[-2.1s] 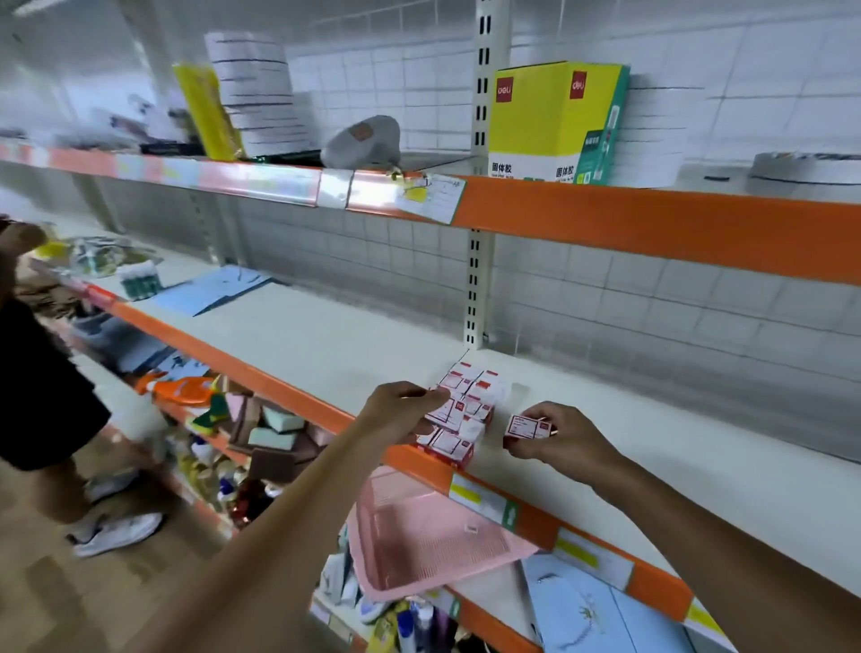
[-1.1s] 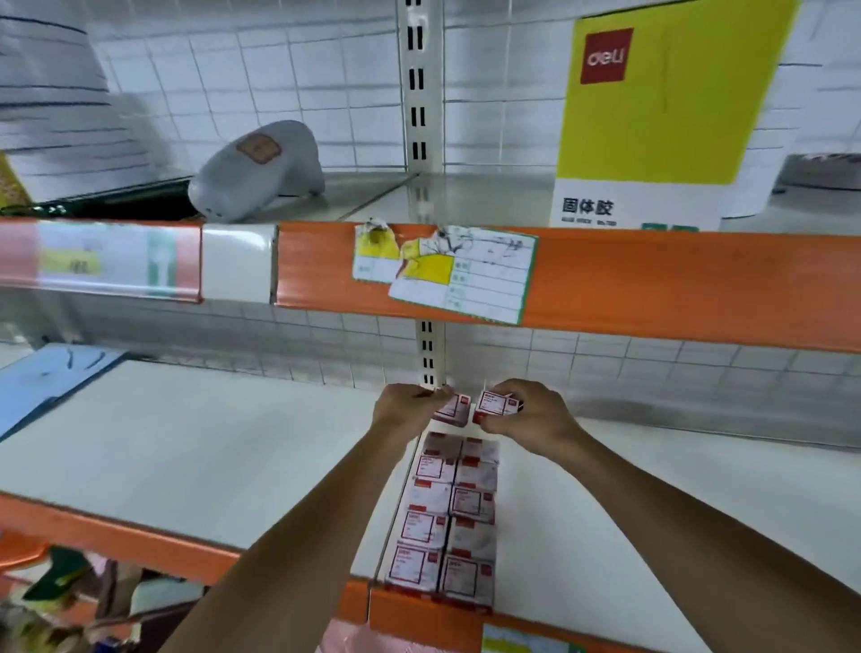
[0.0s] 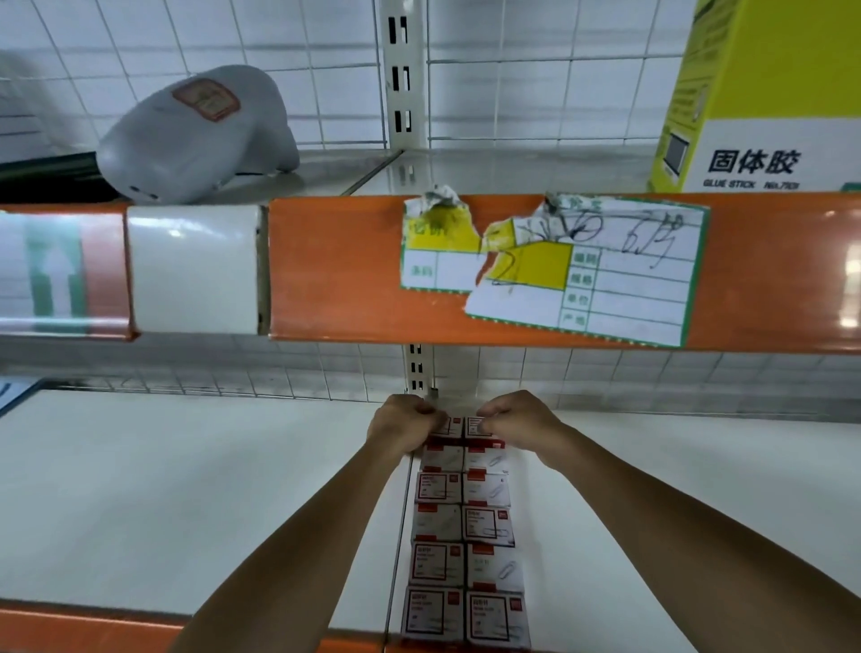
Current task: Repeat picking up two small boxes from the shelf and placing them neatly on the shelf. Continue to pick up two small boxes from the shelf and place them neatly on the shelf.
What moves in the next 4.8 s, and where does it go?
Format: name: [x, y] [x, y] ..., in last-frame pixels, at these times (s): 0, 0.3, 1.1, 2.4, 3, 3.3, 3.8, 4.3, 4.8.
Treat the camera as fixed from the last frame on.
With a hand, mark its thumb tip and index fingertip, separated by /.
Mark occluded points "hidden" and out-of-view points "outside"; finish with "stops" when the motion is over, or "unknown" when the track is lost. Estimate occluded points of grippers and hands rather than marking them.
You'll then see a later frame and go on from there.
left hand: [445, 413]/[440, 415] [446, 415]/[441, 420] [442, 424]/[437, 428] [735, 511]/[726, 495] outside outside outside outside outside
right hand: [480, 426]/[477, 413] [483, 429]/[476, 414] [486, 432]/[473, 420] [771, 549]/[748, 522] outside unknown

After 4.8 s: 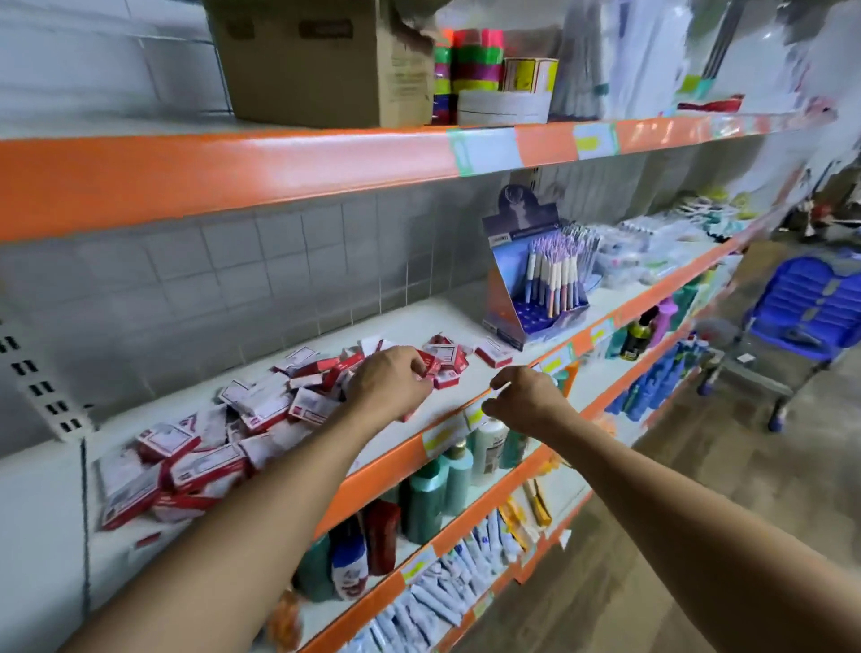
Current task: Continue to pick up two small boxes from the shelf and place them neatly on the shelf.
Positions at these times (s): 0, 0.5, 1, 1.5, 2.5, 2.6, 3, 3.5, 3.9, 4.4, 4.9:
small red and white paper clip box: hidden hidden [424, 355] [418, 344] [307, 447] [276, 486] outside hidden hidden hidden hidden
small red and white paper clip box: hidden hidden [460, 344] [467, 335] [375, 385] [348, 410] [146, 605] outside hidden hidden hidden
left hand: [428, 381]/[424, 373] [454, 363]/[404, 341] [445, 364]/[416, 353] [439, 354]/[406, 333] [353, 438]/[290, 434] [335, 466]/[266, 471] outside unknown
right hand: [486, 405]/[492, 388] [487, 376]/[478, 346] [454, 367]/[439, 330] [467, 355]/[452, 326] [379, 428]/[347, 394] [352, 455]/[319, 422] outside/[76, 636] outside unknown

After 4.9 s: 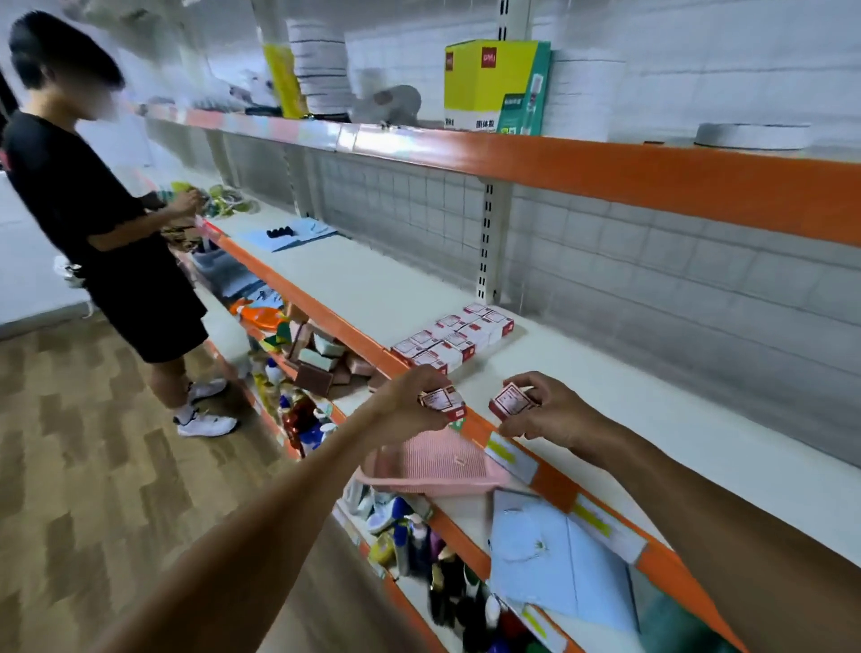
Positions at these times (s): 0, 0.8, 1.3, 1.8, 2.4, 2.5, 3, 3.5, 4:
small red and white paper clip box: [444, 403] [473, 382] [459, 380] [451, 375] [450, 376] [449, 377] [449, 378] [449, 378] hidden
small red and white paper clip box: [510, 403] [518, 359] [506, 352] [488, 358] [463, 360] [464, 363] [465, 364] [465, 364] hidden
left hand: [443, 421]/[449, 384] [464, 388]/[486, 370] [446, 383]/[477, 369] [443, 374]/[465, 356] [436, 376]/[467, 346] [436, 376]/[466, 347] [458, 364]/[479, 346] [610, 464]/[635, 455] outside
right hand: [502, 434]/[503, 391] [511, 381]/[514, 358] [494, 368]/[509, 348] [486, 375]/[491, 356] [472, 366]/[471, 355] [477, 370]/[476, 355] [502, 387]/[507, 362] [662, 524]/[654, 487] outside

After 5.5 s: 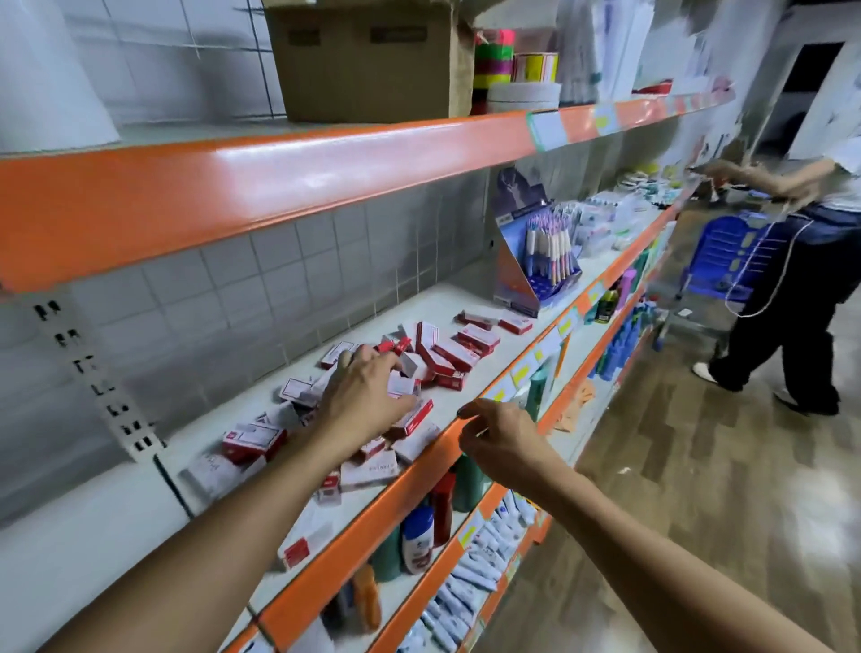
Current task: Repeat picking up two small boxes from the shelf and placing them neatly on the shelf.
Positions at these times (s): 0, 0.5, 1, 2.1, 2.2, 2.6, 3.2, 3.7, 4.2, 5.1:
small white and red paper clip box: hidden hidden hidden [251, 417] [241, 423] [198, 447] [160, 505] [155, 516] [188, 480] [176, 498]
small red and white paper clip box: hidden hidden hidden hidden hidden hidden hidden hidden [251, 425] [250, 395]
left hand: [417, 394]/[405, 367] [440, 365]/[424, 335] [431, 366]/[418, 343] [275, 438]/[238, 390] [271, 441]/[231, 395] [239, 457]/[201, 429] [214, 481]/[158, 497] [208, 487]/[158, 506] [231, 464]/[191, 463] [151, 496]/[163, 476]
right hand: [469, 435]/[458, 412] [456, 364]/[457, 351] [459, 356]/[454, 349] [374, 346]/[361, 333] [366, 347]/[353, 334] [336, 379]/[316, 372] [290, 416]/[273, 414] [276, 434]/[240, 410] [253, 457]/[246, 442] [272, 402]/[243, 385]

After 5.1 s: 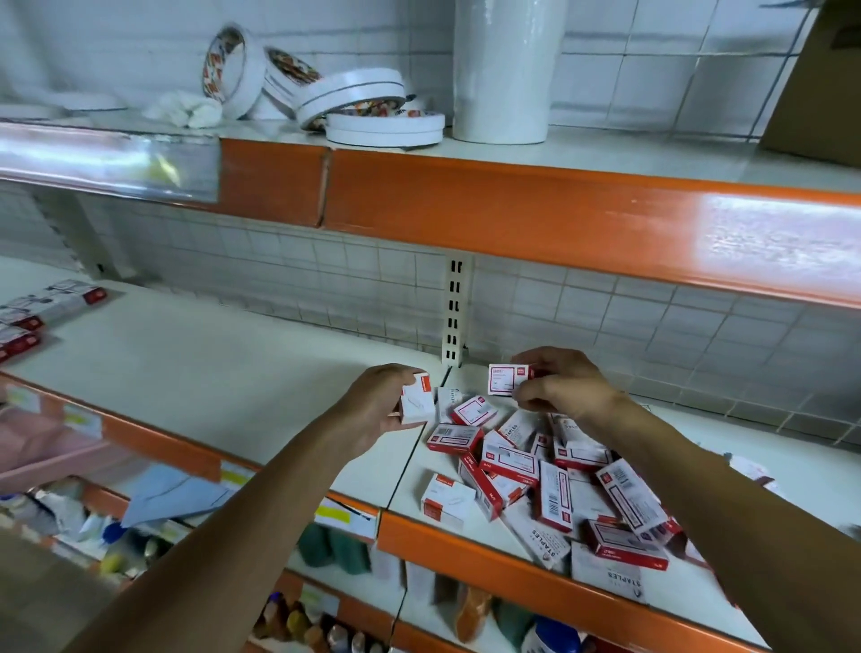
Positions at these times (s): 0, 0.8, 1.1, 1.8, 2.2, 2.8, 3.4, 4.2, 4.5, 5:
small white and red paper clip box: [417, 399] [125, 424] outside outside [0, 305] [32, 312] [35, 319] stops
small red and white paper clip box: [507, 380] [208, 391] [93, 391] [45, 330] [60, 301] [62, 299] [59, 301] [57, 304] stops
left hand: [408, 385]/[424, 381] [104, 422]/[114, 410] outside outside outside [21, 308]/[39, 295] [33, 295]/[47, 297] [38, 309]/[46, 303] [17, 299]/[28, 292] [19, 306]/[33, 294]
right hand: [516, 398]/[511, 368] [212, 403]/[218, 379] [96, 397]/[104, 377] [51, 333]/[53, 322] [59, 304]/[68, 294] [58, 304]/[71, 294] [55, 304]/[66, 295] [54, 307]/[67, 300] [48, 307]/[61, 304] [61, 313]/[54, 320]

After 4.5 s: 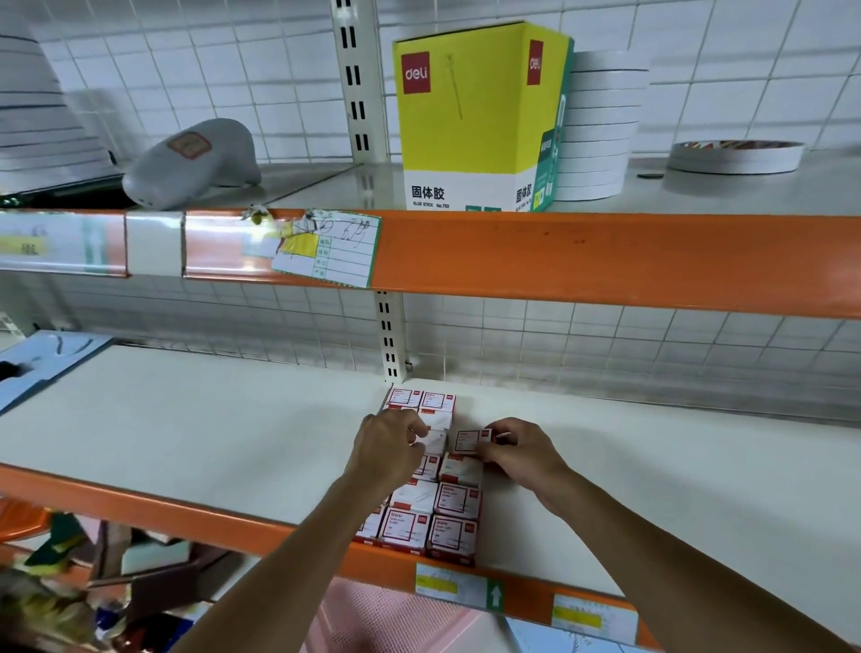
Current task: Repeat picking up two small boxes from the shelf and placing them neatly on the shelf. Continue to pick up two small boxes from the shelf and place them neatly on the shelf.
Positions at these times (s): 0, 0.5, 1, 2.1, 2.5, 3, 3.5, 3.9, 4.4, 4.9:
left hand: [424, 440]/[427, 426] [447, 453]/[442, 430] [448, 457]/[449, 431] outside outside outside outside outside outside outside
right hand: [473, 447]/[478, 437] [482, 451]/[473, 463] [481, 442]/[476, 433] outside outside outside outside outside outside outside

